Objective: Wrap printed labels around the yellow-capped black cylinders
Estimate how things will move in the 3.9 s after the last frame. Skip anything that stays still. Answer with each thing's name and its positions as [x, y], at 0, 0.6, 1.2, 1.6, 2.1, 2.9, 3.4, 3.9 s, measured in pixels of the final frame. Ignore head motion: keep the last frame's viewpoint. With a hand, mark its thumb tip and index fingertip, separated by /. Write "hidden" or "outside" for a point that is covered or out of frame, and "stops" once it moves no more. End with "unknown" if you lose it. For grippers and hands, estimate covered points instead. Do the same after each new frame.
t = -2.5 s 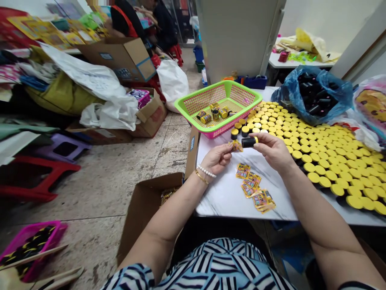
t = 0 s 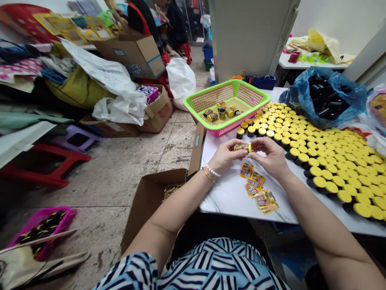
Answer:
yellow-capped black cylinder: [245, 148] [243, 146] [241, 149] [243, 147] [242, 151] [240, 141] hidden hidden
yellow printed label sleeve: [241, 148] [241, 146] [238, 149] [240, 145] [240, 150] [239, 140] hidden hidden
yellow-capped black cylinder: [244, 126] [244, 126] [244, 126] [244, 126] [244, 126] [244, 126] [244, 126] [246, 137]
left hand: [249, 152]/[247, 145] [248, 148]/[245, 145] [246, 153]/[243, 147] [245, 147]/[243, 146] [241, 141]/[244, 149] [243, 142]/[239, 141] [236, 118]/[235, 108] [244, 144]/[246, 133]
right hand: [248, 155]/[248, 142] [246, 152]/[247, 148] [245, 155]/[246, 149] [244, 152]/[246, 148] [246, 154]/[247, 150] [254, 139]/[250, 136] [255, 142]/[253, 145] [256, 144]/[254, 142]

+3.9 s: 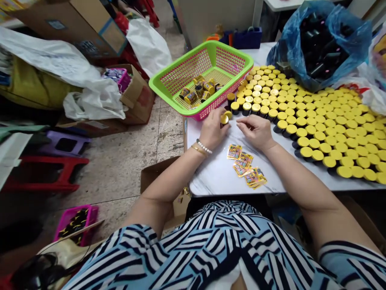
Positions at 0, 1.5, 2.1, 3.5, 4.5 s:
yellow-capped black cylinder: [224, 120] [241, 127] stops
yellow printed label sleeve: [234, 152] [234, 152] [237, 149] [228, 136] [225, 131]
left hand: [228, 124]/[228, 112] [197, 79]/[196, 79] [235, 151]/[236, 151] [224, 132]/[224, 134] [216, 126]/[217, 131]
right hand: [238, 124]/[236, 122] [236, 127]/[235, 120] [238, 130]/[236, 118] [225, 140]/[236, 148] [229, 129]/[237, 139]

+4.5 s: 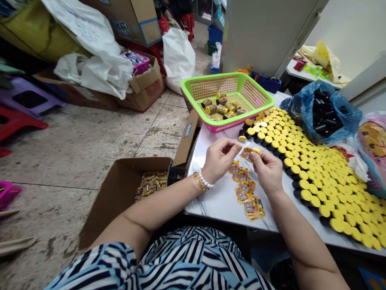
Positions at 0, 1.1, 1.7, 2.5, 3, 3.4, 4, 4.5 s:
yellow-capped black cylinder: [256, 152] [256, 152] [256, 152] [254, 148] [251, 152] [246, 153] [243, 152] [240, 152]
yellow printed label sleeve: [247, 153] [248, 151] [244, 151] [242, 147] [243, 149] [241, 151] stops
left hand: [243, 146]/[239, 150] [246, 150]/[240, 149] [246, 151]/[243, 151] [241, 146]/[240, 144] [242, 146]/[239, 147] [249, 156]/[247, 147] [246, 151]/[246, 148] [249, 157]/[246, 151]
right hand: [251, 153]/[253, 164] [252, 154]/[253, 164] [254, 156]/[256, 149] [256, 153]/[261, 144] [251, 157]/[256, 149] [249, 160]/[252, 149] [245, 160]/[249, 150] [248, 151]/[247, 157]

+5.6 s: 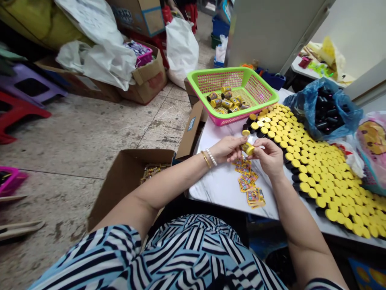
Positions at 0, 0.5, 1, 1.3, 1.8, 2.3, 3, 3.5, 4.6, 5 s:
yellow-capped black cylinder: [247, 148] [245, 152] [236, 100] hidden hidden hidden hidden hidden hidden hidden
yellow printed label sleeve: [246, 147] [244, 150] [238, 99] hidden hidden hidden hidden hidden hidden hidden
yellow printed label sleeve: [239, 159] [239, 159] [239, 159] [242, 161] [242, 163] [259, 141] [261, 142] [260, 141] [245, 134] [244, 132]
left hand: [250, 136]/[246, 151] [251, 137]/[247, 151] [248, 106]/[242, 99] [243, 154]/[241, 151] [242, 161]/[240, 158] [257, 145]/[254, 140] [258, 137]/[253, 142] [254, 136]/[247, 133] [246, 130]/[242, 132] [244, 130]/[243, 130]
right hand: [254, 150]/[255, 146] [248, 154]/[249, 149] [267, 140]/[265, 135] [262, 143]/[259, 143] [260, 144]/[256, 144] [255, 148]/[251, 150] [263, 140]/[256, 145] [258, 142]/[254, 144] [251, 141]/[251, 135] [240, 140]/[244, 130]

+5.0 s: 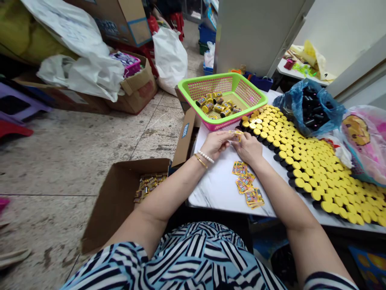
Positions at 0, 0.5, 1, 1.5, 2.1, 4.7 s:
yellow-capped black cylinder: hidden [249, 135] [246, 137] [247, 138] [248, 140] [248, 148]
yellow printed label sleeve: [237, 135] [237, 137] [237, 137] [238, 137] [240, 137] [248, 148]
right hand: [234, 143]/[238, 133] [254, 139]/[252, 132] [251, 143]/[248, 133] [252, 143]/[248, 134] [250, 144]/[249, 136] [253, 157]/[245, 145]

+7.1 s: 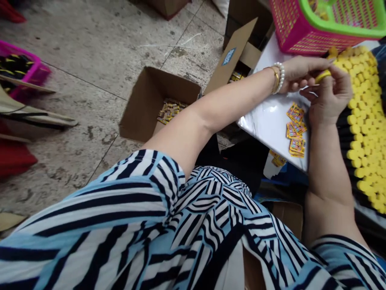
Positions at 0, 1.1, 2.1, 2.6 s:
yellow-capped black cylinder: [323, 77] [344, 71] [344, 64] [342, 52]
yellow printed label sleeve: hidden [342, 68] [344, 61] [341, 49]
right hand: [325, 80]/[331, 70] [351, 72]/[342, 70] [372, 67]/[373, 59] unknown

